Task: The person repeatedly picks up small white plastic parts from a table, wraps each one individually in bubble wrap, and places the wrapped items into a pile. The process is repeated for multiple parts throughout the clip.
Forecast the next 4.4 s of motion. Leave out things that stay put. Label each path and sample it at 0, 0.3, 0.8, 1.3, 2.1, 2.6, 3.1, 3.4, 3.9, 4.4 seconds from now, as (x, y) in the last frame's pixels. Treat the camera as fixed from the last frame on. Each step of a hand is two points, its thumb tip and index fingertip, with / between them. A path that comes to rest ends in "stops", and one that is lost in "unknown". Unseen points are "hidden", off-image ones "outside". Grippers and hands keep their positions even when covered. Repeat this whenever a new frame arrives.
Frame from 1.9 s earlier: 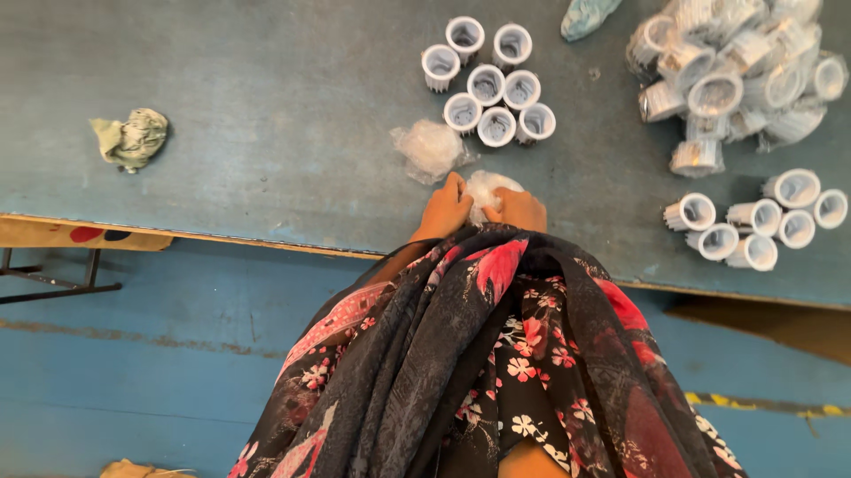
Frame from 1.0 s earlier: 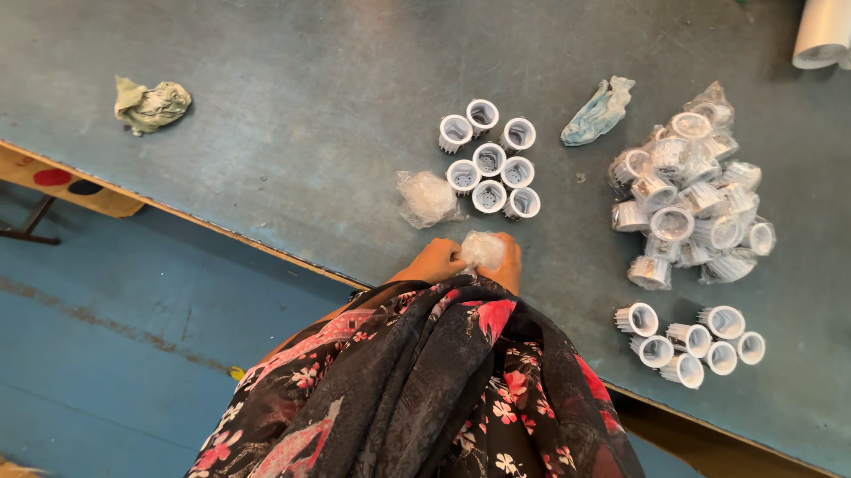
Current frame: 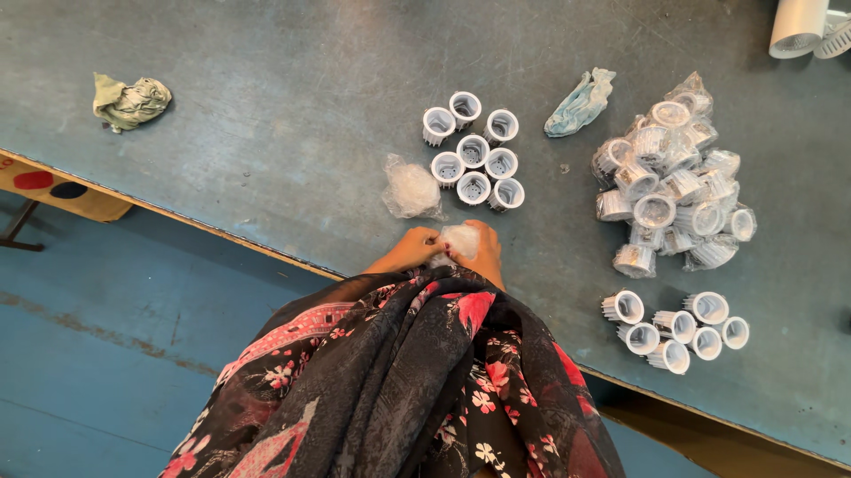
crumpled clear plastic wrap bundle: (457, 243) (462, 239) (457, 243) (409, 207) (421, 219) stops
crumpled clear plastic wrap bundle: (411, 189) (411, 189) (411, 189) (383, 172) (385, 148) (398, 164) (389, 119) (389, 119) (389, 119) (388, 129)
white ribbed plastic part in clear wrap: (636, 179) (636, 179) (636, 179) (636, 179) (633, 183) (605, 209) (483, 208) (458, 214) (338, 226) (300, 258)
left hand: (445, 245)/(439, 252) (452, 253)/(443, 256) (421, 224)/(423, 192) (389, 195)/(356, 164) (392, 136)/(338, 96) (399, 166)/(379, 150) (463, 185)/(467, 168) (456, 195)/(462, 202) (320, 206)/(340, 205) (280, 243)/(294, 237)
right hand: (443, 251)/(479, 216) (442, 250)/(480, 217) (449, 246)/(490, 220) (404, 231)/(437, 189) (619, 169)/(636, 178) (596, 215)/(600, 227) (480, 224)/(484, 221) (450, 221)/(464, 228) (398, 101)/(446, 61) (432, 161)/(428, 155)

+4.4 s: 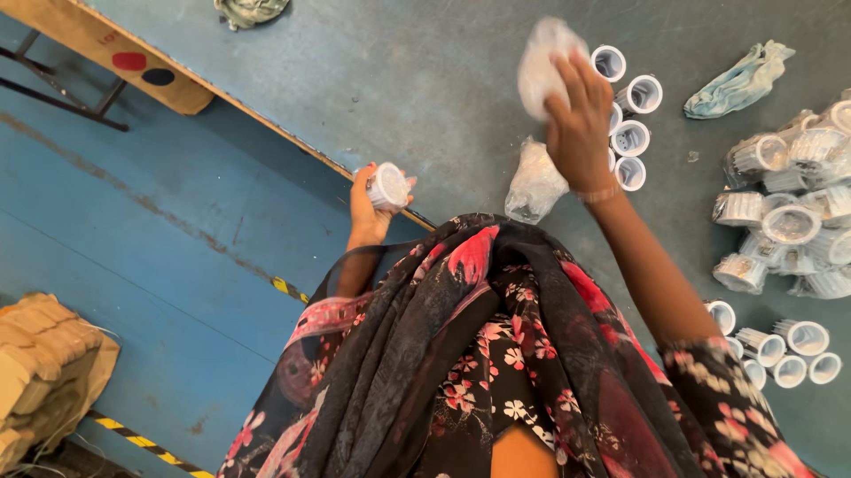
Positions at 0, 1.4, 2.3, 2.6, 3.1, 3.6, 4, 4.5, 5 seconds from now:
crumpled clear plastic wrap bundle: (536, 182) (316, 116) (504, 202) (520, 216) stops
crumpled clear plastic wrap bundle: (548, 69) (304, 44) (513, 138) (510, 144) (510, 144) (510, 144) (510, 144) (491, 106) (519, 127)
white ribbed plastic part in clear wrap: (387, 187) (154, 168) (317, 176) (422, 190) (531, 213) (560, 187) (514, 147) (421, 121) (439, 117)
left hand: (369, 168)/(381, 164) (166, 155)/(194, 152) (313, 151)/(332, 152) (405, 158)/(419, 157) (499, 162)/(522, 174) (530, 138)/(544, 162) (499, 87)/(506, 92) (403, 83)/(418, 88) (426, 91)/(442, 102)
right hand: (554, 112)/(552, 105) (349, 94)/(341, 81) (519, 168)/(534, 125) (497, 213)/(530, 151) (537, 233)/(536, 216) (555, 227)/(549, 229) (568, 179)/(567, 170) (509, 111)/(517, 102) (524, 181)/(536, 184)

